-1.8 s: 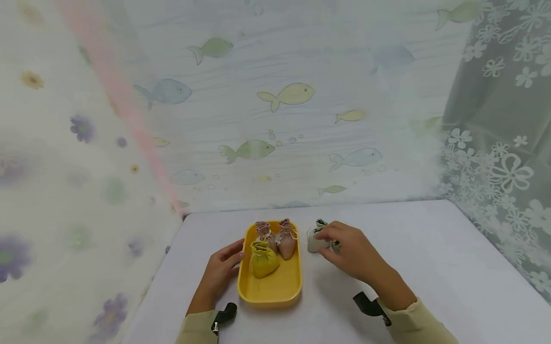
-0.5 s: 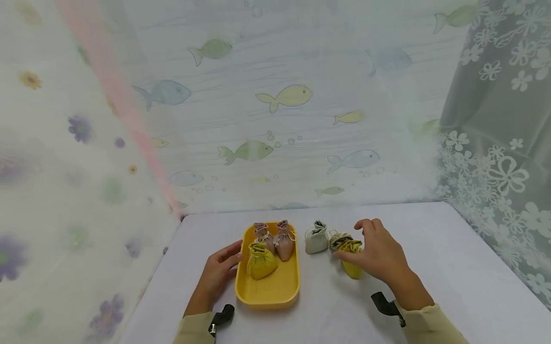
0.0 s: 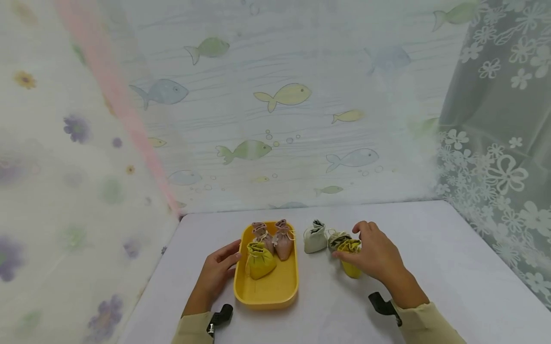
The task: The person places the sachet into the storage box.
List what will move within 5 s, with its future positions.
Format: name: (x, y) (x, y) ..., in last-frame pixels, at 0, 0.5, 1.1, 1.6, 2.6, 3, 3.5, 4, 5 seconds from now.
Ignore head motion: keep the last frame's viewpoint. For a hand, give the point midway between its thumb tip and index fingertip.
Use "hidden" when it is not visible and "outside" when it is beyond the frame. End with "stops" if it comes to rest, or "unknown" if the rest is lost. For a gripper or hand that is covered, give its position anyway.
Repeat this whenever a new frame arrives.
yellow drawstring sachet: (351, 262) (352, 262) (353, 261) (353, 261) (348, 254) (344, 253) (333, 249) (320, 248) (296, 247)
right hand: (341, 243) (346, 246) (349, 247) (352, 245) (350, 238) (346, 236) (332, 230) (318, 229) (294, 229)

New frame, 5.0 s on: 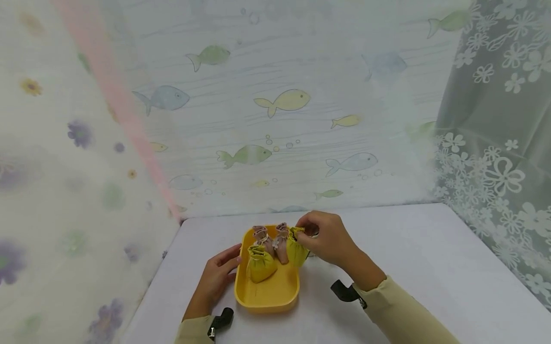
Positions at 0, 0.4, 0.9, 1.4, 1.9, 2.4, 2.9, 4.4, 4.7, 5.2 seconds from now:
yellow drawstring sachet: (297, 249) (291, 250) (285, 254) (283, 262) (283, 266) (283, 271) stops
right hand: (295, 231) (288, 233) (281, 237) (279, 244) (280, 249) (279, 254) (279, 254) (304, 238) (311, 233) (314, 231)

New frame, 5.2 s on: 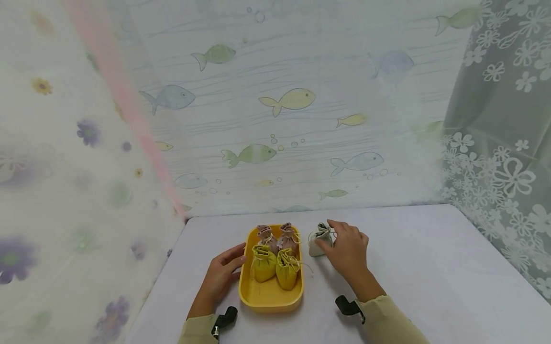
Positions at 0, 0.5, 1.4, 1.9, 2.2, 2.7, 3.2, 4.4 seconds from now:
pale mint drawstring sachet: (319, 242) (319, 242) (319, 246) (318, 247) (318, 246) (318, 241) (315, 239) (300, 255)
right hand: (318, 230) (320, 232) (321, 234) (320, 231) (320, 229) (318, 226) (316, 226) (299, 240)

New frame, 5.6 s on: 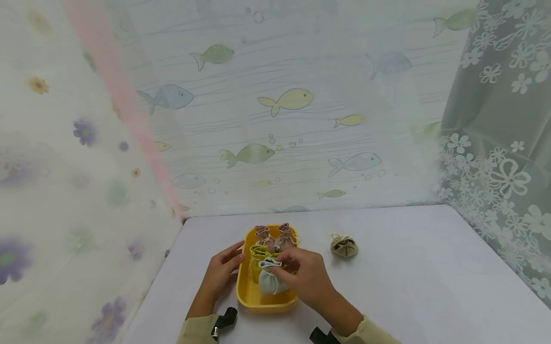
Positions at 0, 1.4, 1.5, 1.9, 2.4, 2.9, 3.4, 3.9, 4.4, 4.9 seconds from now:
pale mint drawstring sachet: (271, 278) (257, 289) stops
right hand: (270, 267) (257, 278) (257, 277) (265, 270) (298, 246) (322, 234) (348, 232) (345, 240) (343, 238) (343, 236)

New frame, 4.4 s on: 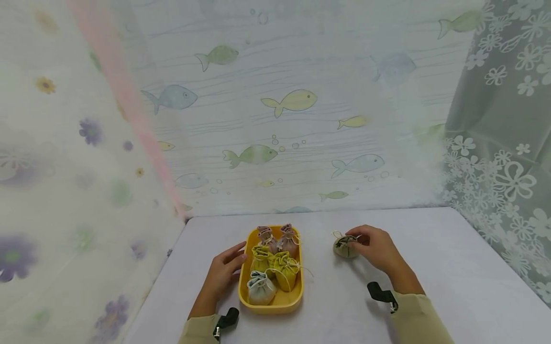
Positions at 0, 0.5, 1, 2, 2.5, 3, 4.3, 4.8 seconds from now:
olive beige drawstring sachet: (346, 247) (346, 247) (345, 249) (334, 247) (329, 251) (314, 258) (283, 289) (283, 291)
right hand: (345, 239) (345, 237) (344, 237) (331, 234) (324, 236) (311, 243) (279, 271) (279, 278)

